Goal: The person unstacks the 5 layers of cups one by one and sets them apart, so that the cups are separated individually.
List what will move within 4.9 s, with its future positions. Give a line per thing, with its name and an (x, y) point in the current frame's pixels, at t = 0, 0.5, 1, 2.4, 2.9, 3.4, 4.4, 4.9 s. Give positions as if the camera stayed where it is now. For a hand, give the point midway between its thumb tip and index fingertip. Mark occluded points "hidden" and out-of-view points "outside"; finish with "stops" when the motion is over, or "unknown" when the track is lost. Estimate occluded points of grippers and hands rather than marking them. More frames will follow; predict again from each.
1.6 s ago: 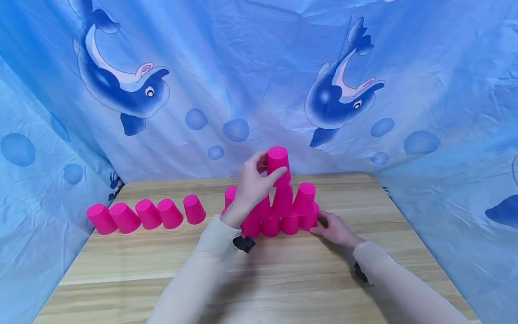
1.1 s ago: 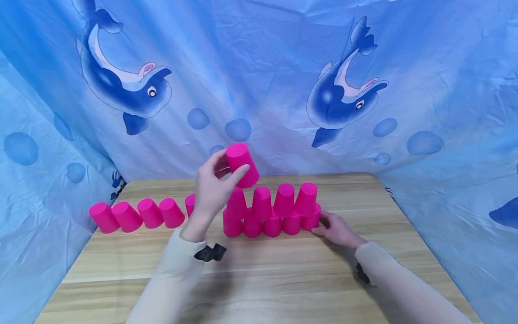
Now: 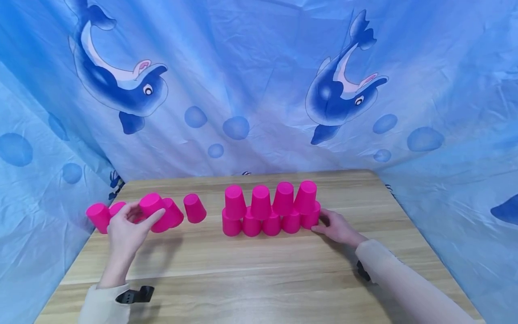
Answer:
pink plastic cup: (156, 212) (128, 233) (110, 237) hidden (87, 236) (80, 237) stops
left hand: (146, 207) (115, 229) (94, 232) unknown

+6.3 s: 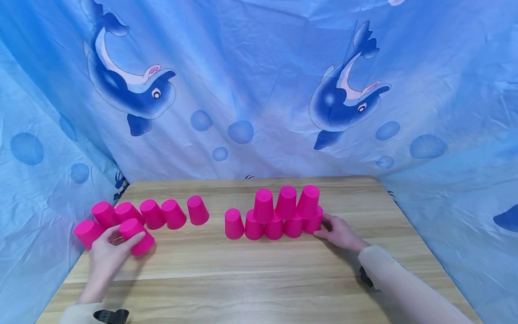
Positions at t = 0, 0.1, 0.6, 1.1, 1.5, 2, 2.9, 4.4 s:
pink plastic cup: (138, 237) (134, 238) (129, 238) (123, 235) (121, 235) stops
pink plastic cup: (264, 205) (264, 205) (264, 205) (264, 205) (264, 205) (264, 205) (264, 205) (248, 200)
left hand: (125, 231) (122, 232) (114, 233) (109, 232) (106, 232) (101, 221) (223, 202) (244, 196)

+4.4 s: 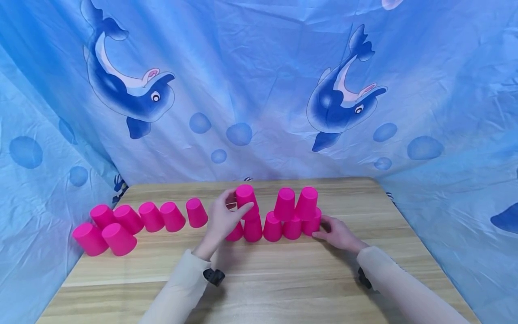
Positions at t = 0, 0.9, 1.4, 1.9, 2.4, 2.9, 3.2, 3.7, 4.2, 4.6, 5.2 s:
pink plastic cup: (247, 202) (212, 201) (188, 220) (164, 234) (148, 239) (145, 238) (143, 237) (143, 236) (140, 233) stops
left hand: (242, 197) (204, 198) (178, 216) (153, 229) (137, 235) (133, 236) (131, 236) (131, 234) (129, 226) (194, 210) (263, 204)

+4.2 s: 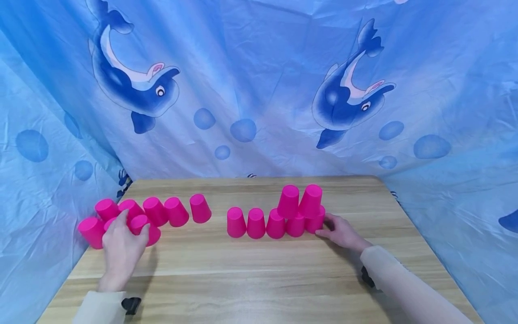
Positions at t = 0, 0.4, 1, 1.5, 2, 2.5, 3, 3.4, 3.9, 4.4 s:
pink plastic cup: (289, 201) (289, 201) (289, 201) (289, 200) (286, 198) (268, 199) (218, 202) (190, 221) (174, 230) (168, 230)
left hand: (134, 221) (198, 206) (267, 201) (287, 195) (287, 193) (267, 193) (215, 196) (183, 214) (166, 223) (159, 224)

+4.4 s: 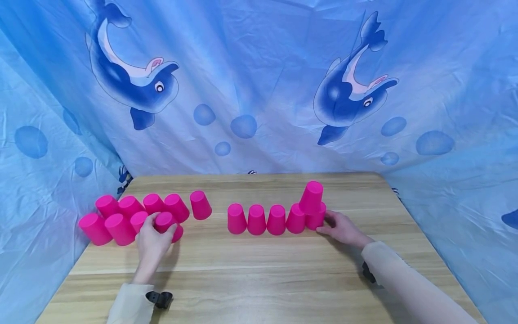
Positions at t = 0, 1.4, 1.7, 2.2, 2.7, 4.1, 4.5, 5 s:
pink plastic cup: (311, 197) (311, 197) (311, 197) (313, 195) (312, 193) (217, 194) (203, 210) (196, 221)
left hand: (159, 221) (276, 191) (294, 189) (312, 189) (312, 190) (213, 188) (198, 205) (189, 216)

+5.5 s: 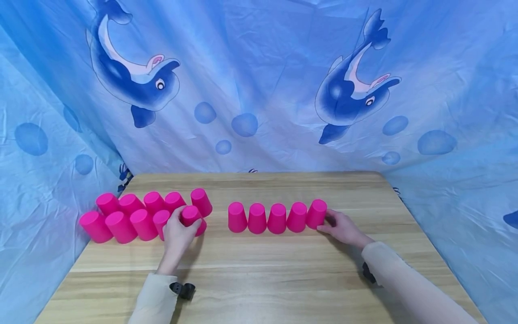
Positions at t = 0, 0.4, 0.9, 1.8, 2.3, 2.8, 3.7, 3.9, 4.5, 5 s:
pink plastic cup: (237, 217) (237, 217) (237, 217) (231, 220) (201, 233) (173, 240) (105, 258) (94, 257) (82, 257) (82, 255)
left hand: (186, 215) (197, 202) (231, 207) (228, 212) (197, 223) (166, 229) (91, 247) (81, 248) (65, 246) (64, 243)

